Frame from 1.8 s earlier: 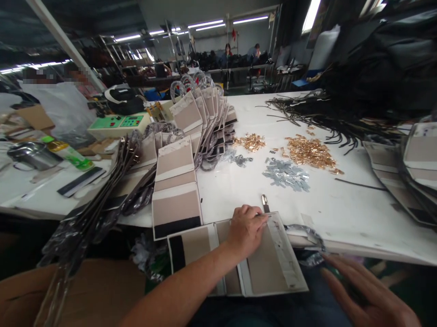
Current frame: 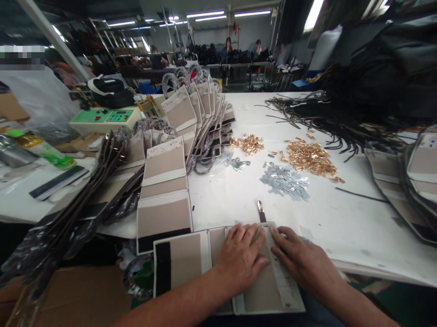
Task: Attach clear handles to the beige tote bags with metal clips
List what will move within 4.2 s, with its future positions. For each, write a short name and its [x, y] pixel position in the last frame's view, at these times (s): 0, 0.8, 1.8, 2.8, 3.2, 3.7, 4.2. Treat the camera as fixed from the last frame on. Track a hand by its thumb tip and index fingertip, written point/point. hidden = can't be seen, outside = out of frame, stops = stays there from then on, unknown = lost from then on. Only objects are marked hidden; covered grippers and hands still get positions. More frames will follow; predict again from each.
metal hand pressing tool: hidden [312, 190] [307, 197] [274, 225] [276, 226] [289, 232] [280, 230]
small silver metal clip plate: hidden hidden [289, 202] [265, 237] [267, 235] stops
left hand: [270, 260]/[266, 231] [268, 264]/[262, 232] [269, 268]/[262, 234] [269, 265]/[262, 233] [265, 243]/[266, 235] [266, 240]/[268, 236] [264, 239]/[266, 235]
right hand: [278, 246]/[268, 230] [304, 193]/[302, 192] [291, 204]/[290, 205] [269, 238]/[267, 238] [270, 234]/[270, 234] [302, 198]/[306, 216] [264, 218]/[272, 237]

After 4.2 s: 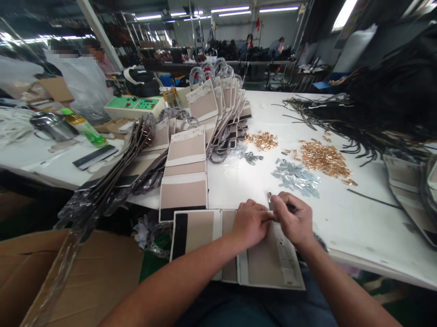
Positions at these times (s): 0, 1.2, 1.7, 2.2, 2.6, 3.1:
left hand: [271, 221]/[274, 219] [275, 216]/[263, 217] [275, 215]/[264, 216] [274, 215]/[264, 215] [273, 216]/[267, 206] [272, 287]/[286, 251]
right hand: [276, 196]/[281, 214] [291, 193]/[297, 214] [285, 191]/[293, 209] unknown

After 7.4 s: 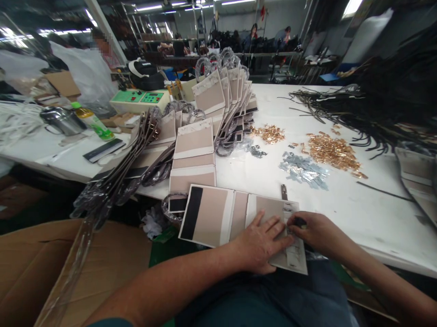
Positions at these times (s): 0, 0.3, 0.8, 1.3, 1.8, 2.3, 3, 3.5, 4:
metal hand pressing tool: [299, 222] [299, 223] [300, 226] [318, 222] [309, 223] [296, 218] [302, 219] [320, 225] hidden
left hand: [277, 266]/[294, 237] [278, 267]/[293, 235] [277, 265]/[293, 235] [279, 265]/[294, 235] [281, 266]/[294, 235] [278, 270]/[292, 239] [279, 268]/[292, 238] [281, 268]/[293, 238] [280, 217]/[288, 202]
right hand: [292, 226]/[289, 228] [292, 226]/[288, 228] [293, 227]/[288, 226] [340, 194]/[343, 212] [296, 208]/[300, 230] [282, 203]/[288, 224] [312, 203]/[314, 226] [310, 207]/[314, 231] unknown

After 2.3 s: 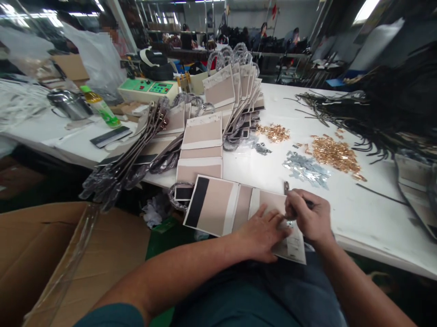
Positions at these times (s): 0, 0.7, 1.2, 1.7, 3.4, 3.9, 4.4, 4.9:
beige tote bag panel with clear handles: [246, 214] [246, 212] [248, 215] [248, 212] outside hidden [325, 266] [331, 248]
metal hand pressing tool: [300, 208] [307, 207] [323, 215] hidden hidden hidden hidden [304, 198]
small silver metal clip plate: [292, 221] [292, 221] [292, 221] hidden hidden outside [286, 245] [279, 226]
left hand: [278, 258]/[292, 231] [278, 256]/[293, 229] [281, 256]/[294, 230] [289, 202]/[296, 191] unknown
right hand: [288, 193]/[292, 213] [318, 193]/[319, 214] [315, 199]/[316, 221] unknown

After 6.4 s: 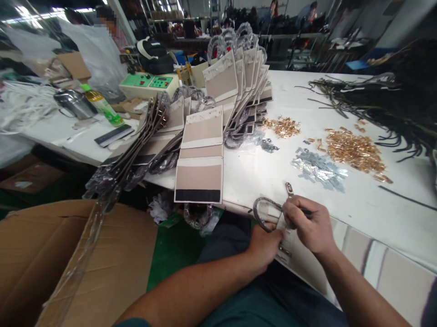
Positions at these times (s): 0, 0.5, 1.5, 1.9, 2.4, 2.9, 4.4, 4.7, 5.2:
beige tote bag panel with clear handles: [358, 263] [363, 276] [358, 279] [353, 269] [353, 265] [342, 254] [334, 264] [335, 266] [337, 271]
metal hand pressing tool: [300, 214] [310, 230] [306, 214] [316, 205] [328, 194] [339, 185] [308, 200] [304, 201] [303, 204]
small silver metal clip plate: hidden hidden hidden hidden hidden [327, 183] [294, 207] stops
left hand: [288, 231]/[281, 241] [289, 232]/[283, 240] [297, 229]/[300, 203] [295, 224]/[297, 202] [297, 224]/[298, 202] [297, 227]/[295, 201] [291, 221]/[295, 202] stops
right hand: [283, 204]/[290, 222] [305, 208]/[311, 231] [302, 210]/[298, 206] [300, 216]/[297, 217] [300, 216]/[296, 217] [330, 184]/[329, 181] [299, 209]/[294, 209] stops

